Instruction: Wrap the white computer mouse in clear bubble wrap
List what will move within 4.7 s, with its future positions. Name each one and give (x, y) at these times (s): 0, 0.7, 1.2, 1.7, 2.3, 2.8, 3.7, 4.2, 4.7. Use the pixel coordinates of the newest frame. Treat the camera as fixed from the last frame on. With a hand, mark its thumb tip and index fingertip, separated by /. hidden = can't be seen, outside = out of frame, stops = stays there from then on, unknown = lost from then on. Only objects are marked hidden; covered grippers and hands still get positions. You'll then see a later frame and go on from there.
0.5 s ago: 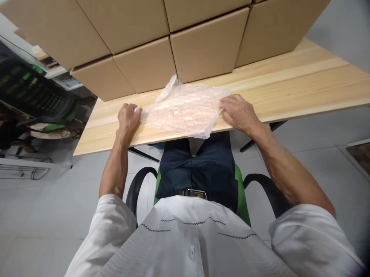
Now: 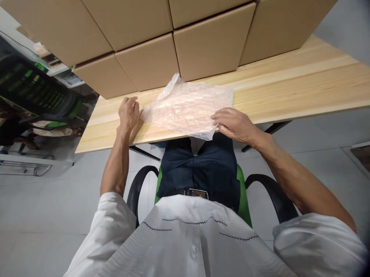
clear bubble wrap sheet: (190, 109) (199, 108) (194, 110) (196, 107) (199, 112) (198, 107) (199, 107) (201, 111) (199, 113)
left hand: (137, 102)/(139, 98) (173, 104)/(170, 96) (180, 105)/(180, 91) (176, 108)/(172, 99) (193, 93)/(192, 86) (192, 96)/(186, 88) (174, 98)/(165, 92) (184, 102)/(180, 93) (169, 122)/(168, 111)
right hand: (219, 127)/(212, 128) (235, 123)/(230, 126) (201, 107)/(197, 98) (214, 108)/(218, 95) (197, 100)/(194, 91) (199, 95)/(204, 85) (225, 86)/(234, 76) (191, 110)/(193, 96) (240, 112)/(235, 101)

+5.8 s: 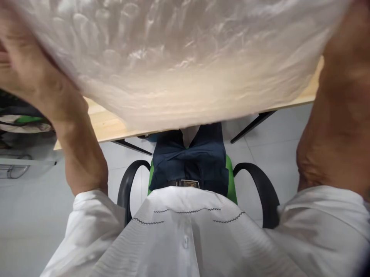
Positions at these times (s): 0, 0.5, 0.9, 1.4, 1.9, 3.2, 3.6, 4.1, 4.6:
clear bubble wrap sheet: hidden (187, 90) (189, 96) (188, 97) (189, 99) (185, 97) stops

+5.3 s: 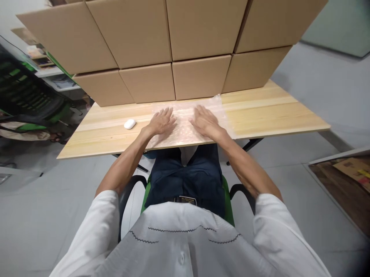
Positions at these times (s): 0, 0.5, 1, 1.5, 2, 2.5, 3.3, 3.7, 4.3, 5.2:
left hand: (174, 121)/(171, 112) (170, 119)/(163, 113) (177, 113)/(174, 107) (169, 111)/(162, 106) (166, 112)/(159, 106) (176, 112)/(176, 106) (170, 113)/(172, 110) (171, 118)/(173, 109) (170, 113)/(170, 107) (188, 118)/(187, 110)
right hand: (189, 120)/(193, 110) (205, 115)/(211, 108) (181, 114)/(180, 108) (199, 106)/(205, 99) (204, 106)/(213, 100) (178, 126)/(178, 117) (168, 132)/(164, 126) (157, 145)/(150, 136) (158, 145)/(151, 140) (194, 127)/(195, 121)

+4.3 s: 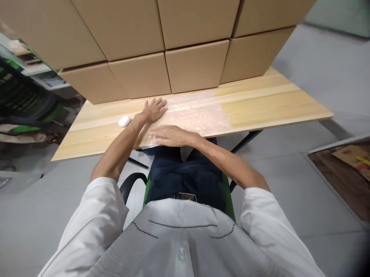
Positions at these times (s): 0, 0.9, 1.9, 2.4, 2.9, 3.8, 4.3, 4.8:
clear bubble wrap sheet: (186, 117) (186, 117) (186, 118) (193, 121) (195, 120) (198, 121) (195, 119) (197, 117)
white computer mouse: (124, 121) (124, 121) (128, 121) (137, 126) (140, 123) (138, 124) (143, 122) (160, 122)
left hand: (166, 107)/(165, 100) (185, 111)/(184, 103) (131, 124)/(130, 118) (136, 130)/(142, 121) (138, 130)/(145, 122) (143, 126)/(143, 115) (142, 127)/(145, 121) (161, 129)/(163, 120)
right hand: (154, 141)/(147, 136) (191, 120)/(192, 114) (197, 139)/(187, 136) (220, 127)/(213, 129) (202, 148)/(190, 140) (208, 143)/(201, 145) (201, 144)/(191, 142) (199, 143)/(189, 142)

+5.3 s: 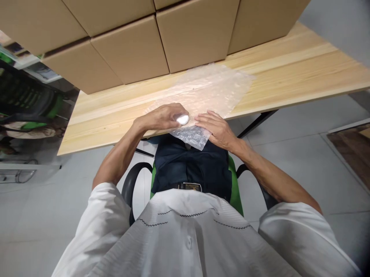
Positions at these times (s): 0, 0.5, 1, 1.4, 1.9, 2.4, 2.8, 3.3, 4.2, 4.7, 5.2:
clear bubble wrap sheet: (201, 99) (199, 97) (196, 97) (195, 96) (194, 95) (195, 96) (196, 95) (199, 94) (201, 97) (192, 104) (190, 100)
white computer mouse: (182, 119) (180, 120) (176, 122) (175, 122) (177, 124) (182, 123) (191, 123) (196, 123) (192, 125) (195, 132) (200, 117)
left hand: (179, 126)/(188, 120) (177, 126)/(186, 118) (172, 129)/(184, 119) (175, 133)/(183, 112) (172, 131)/(181, 119) (180, 128)/(187, 121) (186, 126)/(190, 125) (193, 123)/(194, 124) (177, 106)/(179, 103) (162, 112)/(166, 106) (153, 114)/(156, 115)
right hand: (202, 129)/(191, 127) (198, 129)/(183, 119) (192, 129)/(178, 119) (185, 129)/(174, 121) (187, 129)/(177, 121) (187, 128)/(181, 126) (199, 124)/(192, 119) (205, 123)/(201, 116) (199, 128)/(187, 123) (202, 133)/(190, 134) (206, 118)/(196, 119)

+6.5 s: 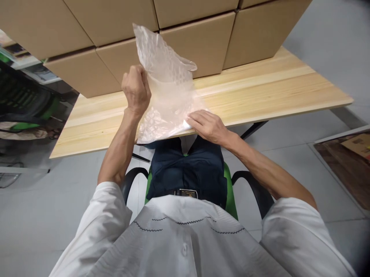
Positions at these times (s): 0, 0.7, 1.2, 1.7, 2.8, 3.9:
left hand: (147, 68)/(148, 78) (176, 133)/(173, 130) (172, 123)/(173, 125) (181, 122)/(182, 121) (183, 123)/(185, 120) (182, 121)/(183, 114)
right hand: (194, 124)/(184, 124) (186, 116)/(181, 114) (187, 120)/(186, 120) (189, 118)/(188, 118) (195, 117)/(194, 117) (188, 123)/(184, 124)

